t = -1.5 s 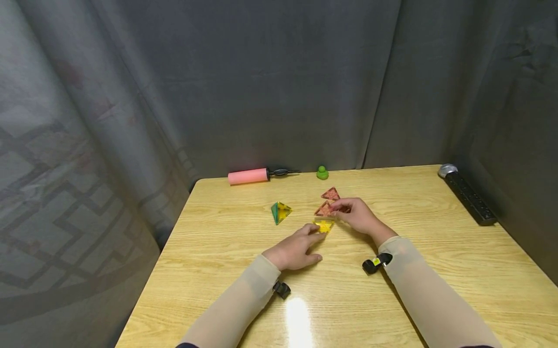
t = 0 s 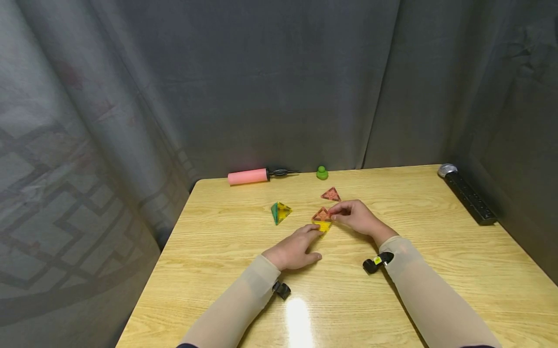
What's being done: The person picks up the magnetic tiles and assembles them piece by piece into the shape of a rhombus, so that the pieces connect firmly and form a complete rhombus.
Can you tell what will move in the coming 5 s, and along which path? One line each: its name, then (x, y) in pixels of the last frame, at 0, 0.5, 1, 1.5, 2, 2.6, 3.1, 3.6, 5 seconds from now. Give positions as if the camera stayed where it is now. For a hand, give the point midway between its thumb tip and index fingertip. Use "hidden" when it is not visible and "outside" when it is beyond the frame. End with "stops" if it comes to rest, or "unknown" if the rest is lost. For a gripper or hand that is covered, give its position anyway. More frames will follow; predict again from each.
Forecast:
red triangular magnetic tile: (331, 195) (331, 195) (331, 195) (331, 195) (330, 194) (336, 201) (339, 208) (342, 216) (345, 221)
right hand: (335, 216) (347, 202) (345, 203) (343, 203) (339, 200) (346, 207) (350, 214) stops

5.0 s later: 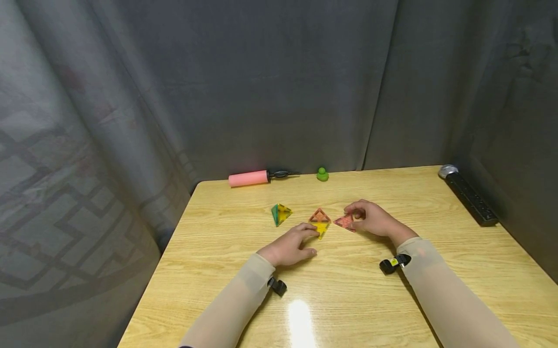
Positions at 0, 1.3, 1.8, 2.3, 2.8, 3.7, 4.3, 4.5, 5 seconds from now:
red triangular magnetic tile: (346, 222) (350, 216) (349, 216) (349, 216) (347, 217) (344, 215) (338, 217) (336, 219) (333, 224)
right hand: (351, 220) (357, 213) (359, 215) (358, 216) (358, 216) (353, 213) (345, 216) (344, 218) (340, 222)

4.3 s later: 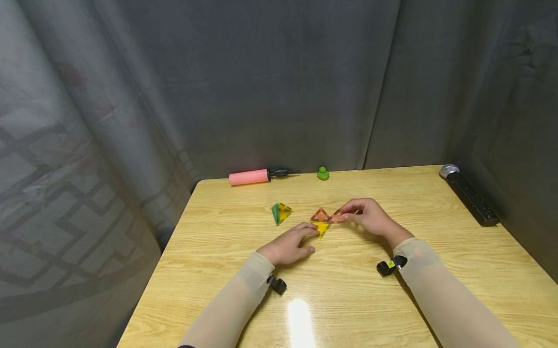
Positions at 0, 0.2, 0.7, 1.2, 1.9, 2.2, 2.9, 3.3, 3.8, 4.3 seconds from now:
red triangular magnetic tile: (338, 217) (336, 218) (333, 223) (330, 225) stops
right hand: (346, 215) (344, 217) (340, 221) (336, 225) (333, 225) stops

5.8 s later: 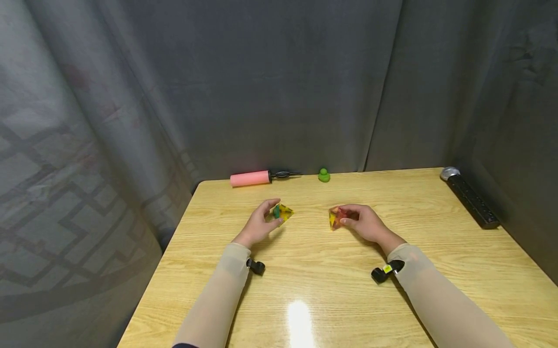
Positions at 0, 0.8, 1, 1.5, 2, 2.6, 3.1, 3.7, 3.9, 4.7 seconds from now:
yellow triangular magnetic tile: (332, 218) (332, 218) (332, 218) (332, 218) (332, 219) (329, 222) (326, 224) (324, 226) stops
red triangular magnetic tile: (336, 212) (336, 211) (336, 211) (336, 212) (336, 211) (333, 214) (331, 217) (329, 219) (327, 220) (326, 222)
red triangular magnetic tile: (338, 219) (338, 219) (338, 219) (338, 219) (338, 219) (336, 222) (333, 224) (331, 226) (331, 227) (328, 230)
green and yellow magnetic tile pyramid: (282, 213) (280, 219) (280, 219) (280, 220) (282, 221) (286, 224) (291, 227) (296, 228) (297, 229) (302, 232)
left hand: (283, 210) (284, 217) (285, 218) (284, 220) (285, 221) (290, 224) (294, 227) (298, 228) (299, 229) (304, 231)
right hand: (345, 216) (345, 216) (345, 216) (345, 216) (344, 216) (342, 220) (340, 223) (339, 226) (339, 227) (336, 231)

